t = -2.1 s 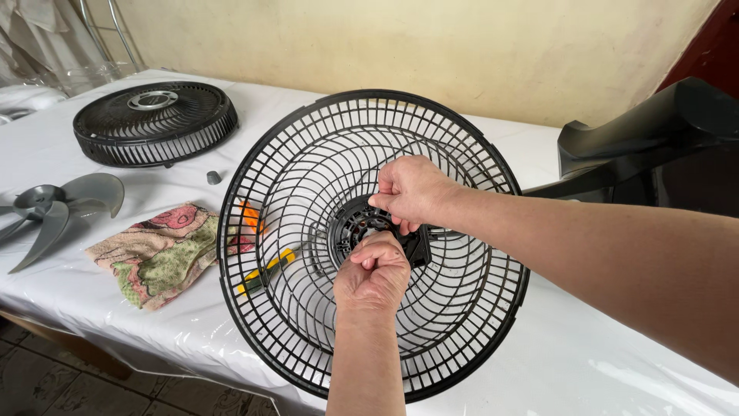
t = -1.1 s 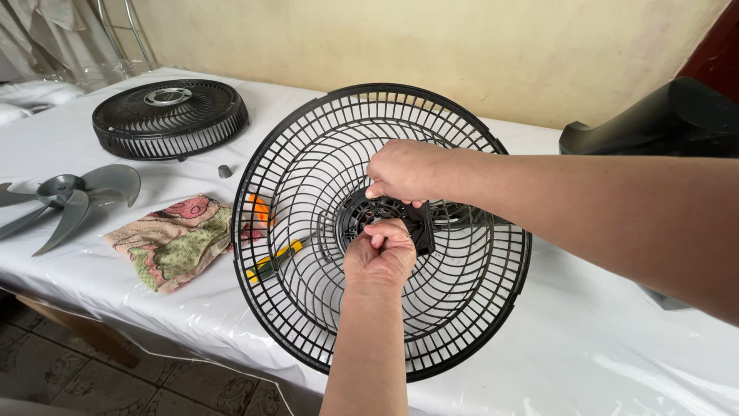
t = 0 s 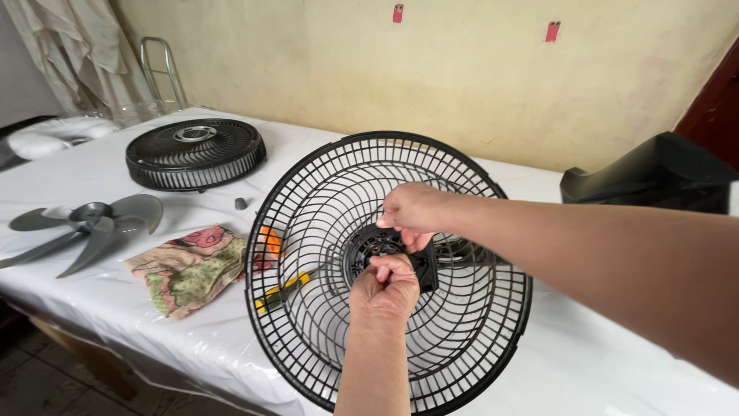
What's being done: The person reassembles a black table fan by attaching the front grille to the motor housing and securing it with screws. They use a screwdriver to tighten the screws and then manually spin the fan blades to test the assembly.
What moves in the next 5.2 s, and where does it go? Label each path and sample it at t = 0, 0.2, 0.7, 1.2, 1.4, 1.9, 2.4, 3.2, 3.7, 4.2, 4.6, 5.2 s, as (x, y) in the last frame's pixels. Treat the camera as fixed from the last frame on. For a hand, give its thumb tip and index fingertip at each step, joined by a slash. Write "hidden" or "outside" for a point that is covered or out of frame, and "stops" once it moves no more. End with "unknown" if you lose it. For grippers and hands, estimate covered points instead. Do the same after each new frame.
left hand: (384, 257)/(381, 256) (384, 252)/(385, 247) (368, 285)/(387, 295) (339, 272)/(338, 290) (342, 277)/(339, 298) (368, 301)/(351, 322) (363, 250)/(398, 259) (375, 255)/(368, 259) (359, 249)/(371, 264) (375, 255)/(383, 255) (376, 255)/(389, 246) (372, 248)/(390, 254)
right hand: (380, 221)/(400, 231) (389, 231)/(412, 228) (388, 240)/(407, 242) (373, 263)/(378, 279) (376, 265)/(382, 283) (402, 293)/(410, 310) (393, 238)/(401, 225) (385, 234)/(394, 214) (400, 231)/(400, 188) (392, 195)/(392, 122) (395, 173)/(391, 147) (395, 171)/(401, 155)

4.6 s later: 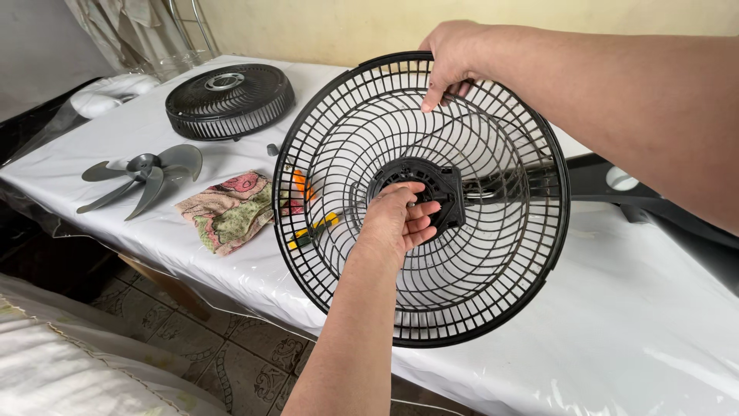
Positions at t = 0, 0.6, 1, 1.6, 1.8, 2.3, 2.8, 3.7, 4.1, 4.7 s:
black wide-mesh fan grille with black hub: (419, 199) (421, 197) (422, 201) (423, 200) (422, 203) (419, 205) (414, 204) (395, 211) (403, 206) (410, 209)
yellow and green screwdriver: (322, 224) (322, 224) (322, 224) (322, 224) (322, 224) (322, 224) (322, 224) (289, 227) (262, 162) (452, 174)
left hand: (409, 197)/(423, 188) (404, 190)/(424, 195) (395, 176)/(424, 197) (397, 179)/(424, 199) (397, 181)/(422, 200) (403, 198)/(412, 195) (396, 194)/(408, 198) (277, 238)/(279, 249) (272, 173)/(283, 185) (407, 189)/(430, 229)
right hand: (427, 108)/(422, 80) (426, 106)/(432, 87) (402, 111)/(399, 80) (391, 102)/(401, 97) (392, 106)/(398, 87) (407, 169)/(433, 166) (399, 170)/(418, 169) (395, 195)/(410, 200) (355, 153)/(359, 183) (450, 188)/(451, 188)

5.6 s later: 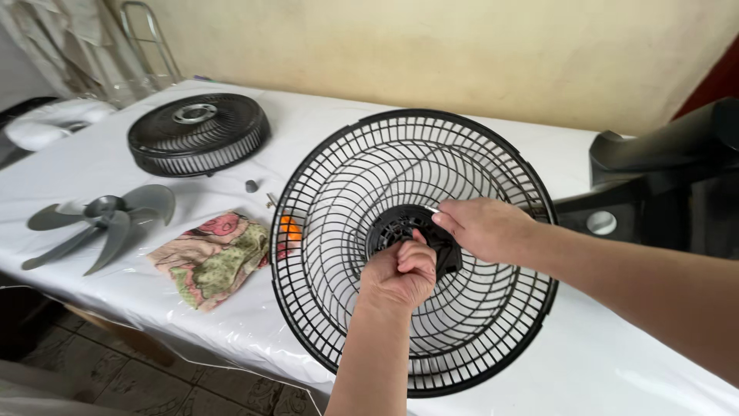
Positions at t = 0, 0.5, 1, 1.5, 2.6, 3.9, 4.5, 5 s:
yellow and green screwdriver: (483, 229) (486, 207) (481, 184) (480, 188) (469, 173) (473, 203) (489, 218) (457, 187)
left hand: (405, 243)/(411, 234) (414, 239)/(405, 240) (413, 234)/(400, 249) (413, 231)/(403, 245) (415, 231)/(412, 231) (414, 228)/(408, 237) (416, 230)/(407, 239) (400, 223)/(408, 242)
right hand: (438, 220)/(451, 227) (424, 214)/(449, 217) (413, 206)/(447, 206) (412, 203)/(451, 211) (411, 206)/(441, 199) (420, 197)/(453, 217) (415, 196)/(448, 218) (406, 209)/(445, 201)

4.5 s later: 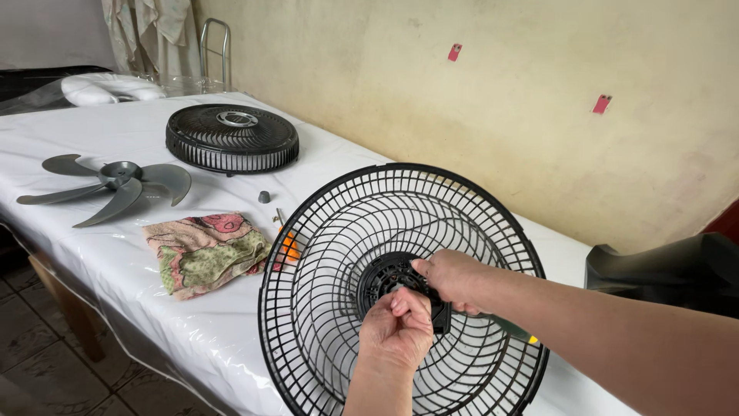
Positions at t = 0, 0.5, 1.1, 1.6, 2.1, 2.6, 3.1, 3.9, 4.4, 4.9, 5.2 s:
black wide-mesh fan grille with black hub: (403, 298) (404, 303) (409, 304) (410, 301) (408, 309) (404, 309) (404, 307) (405, 313) (408, 305) stops
yellow and green screwdriver: (479, 306) (457, 266) (460, 286) (466, 289) (465, 284) (457, 287) (452, 291) (452, 296) (455, 287) (455, 283) (453, 279)
left hand: (406, 295)/(395, 300) (393, 282)/(395, 303) (400, 277)/(400, 270) (397, 283)/(402, 270) (392, 264)/(369, 263) (396, 265)/(369, 271) stops
right hand: (415, 262)/(439, 294) (402, 271)/(442, 275) (404, 273)/(444, 287) (428, 280)/(440, 285) (421, 283)/(436, 283) (430, 288)/(433, 282) (433, 291)/(426, 281) (431, 295)/(429, 292) (418, 285)/(433, 284) (418, 279)/(436, 284) (421, 285)/(437, 285)

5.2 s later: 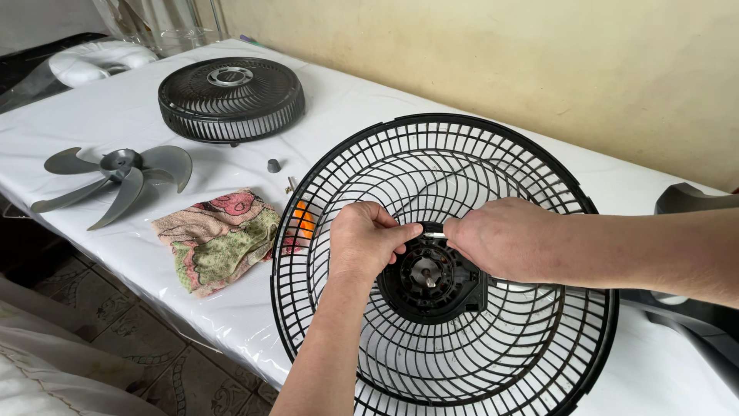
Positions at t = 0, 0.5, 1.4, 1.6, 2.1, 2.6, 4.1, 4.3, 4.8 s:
black wide-mesh fan grille with black hub: (440, 274) (437, 271) (437, 267) (439, 267) (442, 271) (441, 269) (430, 261) (431, 264) (428, 267)
yellow and green screwdriver: (497, 240) (486, 253) (491, 243) (508, 243) (496, 233) (481, 227) (487, 222) (489, 229) (485, 232)
left hand: (420, 231)/(400, 237) (418, 230)/(400, 237) (416, 228)/(400, 240) (409, 226)/(399, 237) (414, 231)/(398, 236) (418, 241)/(400, 239) (415, 252)/(411, 253) (420, 256)/(409, 263) (426, 259)/(412, 270)
right hand: (456, 251)/(476, 247) (476, 257)/(469, 245) (453, 248)/(470, 245) (443, 231)/(475, 230) (441, 229)/(467, 222) (436, 225)/(449, 217) (438, 225)/(468, 220) (435, 223)/(467, 228) (434, 226)/(456, 225)

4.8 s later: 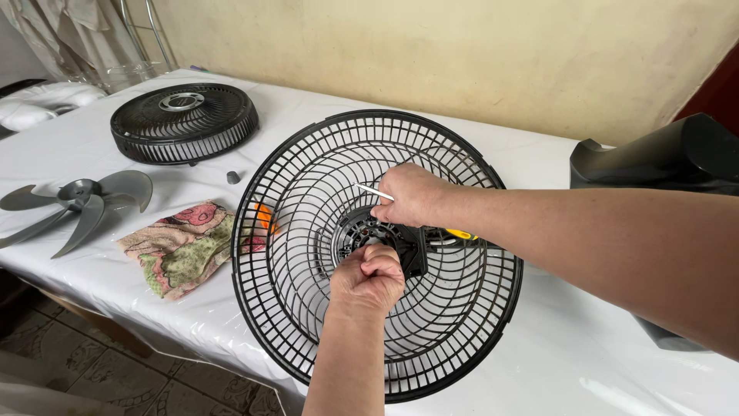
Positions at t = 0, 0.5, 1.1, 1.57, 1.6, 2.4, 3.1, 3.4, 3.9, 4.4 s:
yellow and green screwdriver: (418, 213) (414, 211) (388, 200) (387, 197) (387, 198) (412, 209) (421, 218) (420, 216) (397, 192) (425, 197)
left hand: (375, 246)/(362, 256) (372, 242)/(362, 250) (372, 242)/(365, 248) (375, 244)/(363, 254) (375, 243)/(363, 254) (372, 240)/(367, 244) (378, 244)/(366, 256) (375, 243)/(367, 252) (380, 239)/(371, 242) (377, 239)/(375, 241)
right hand: (375, 216)/(394, 211) (371, 214)/(388, 214) (374, 210)/(388, 213) (368, 212)/(381, 211) (366, 212)/(378, 209) (376, 210)/(400, 217) (378, 213)/(394, 216) (379, 215)/(398, 221) (380, 207)/(391, 205) (385, 212)/(399, 208)

